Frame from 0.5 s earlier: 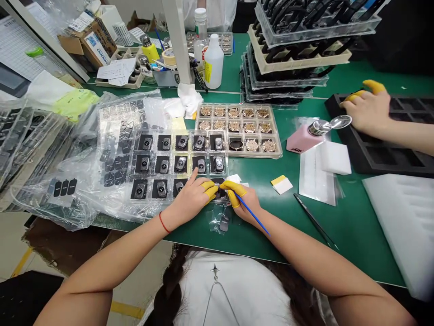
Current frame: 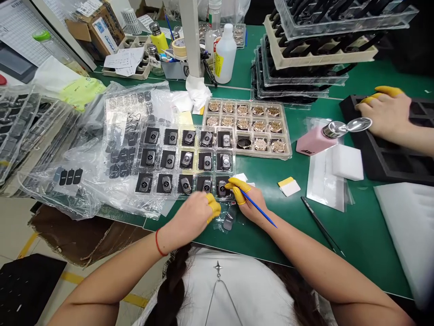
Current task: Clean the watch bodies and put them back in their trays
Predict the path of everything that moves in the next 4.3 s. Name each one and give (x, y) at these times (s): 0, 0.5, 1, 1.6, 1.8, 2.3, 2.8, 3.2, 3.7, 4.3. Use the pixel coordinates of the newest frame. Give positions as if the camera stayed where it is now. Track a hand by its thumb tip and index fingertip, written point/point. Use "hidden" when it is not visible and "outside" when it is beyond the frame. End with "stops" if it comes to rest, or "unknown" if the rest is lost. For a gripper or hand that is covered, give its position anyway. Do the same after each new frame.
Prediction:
blue pen-like stick tool: (256, 206) (239, 187) (236, 190) (238, 192) (237, 187) (244, 180) (237, 186) (236, 186) (212, 179) (211, 182)
left hand: (217, 209)/(215, 213) (200, 191)/(204, 186) (204, 189)/(207, 182) (204, 188)/(206, 181) (204, 189)/(206, 181) (204, 196)/(208, 189) (206, 186)/(203, 187) (203, 189)/(202, 193) (185, 195)/(187, 190) (185, 190)/(185, 181)
right hand: (234, 189)/(226, 181) (212, 184)/(208, 185) (212, 185)/(208, 185) (212, 185)/(209, 185) (211, 184)/(208, 184) (217, 178)/(213, 183) (212, 182)/(208, 181) (212, 183)/(208, 181) (189, 182)/(186, 183) (189, 181)/(188, 182)

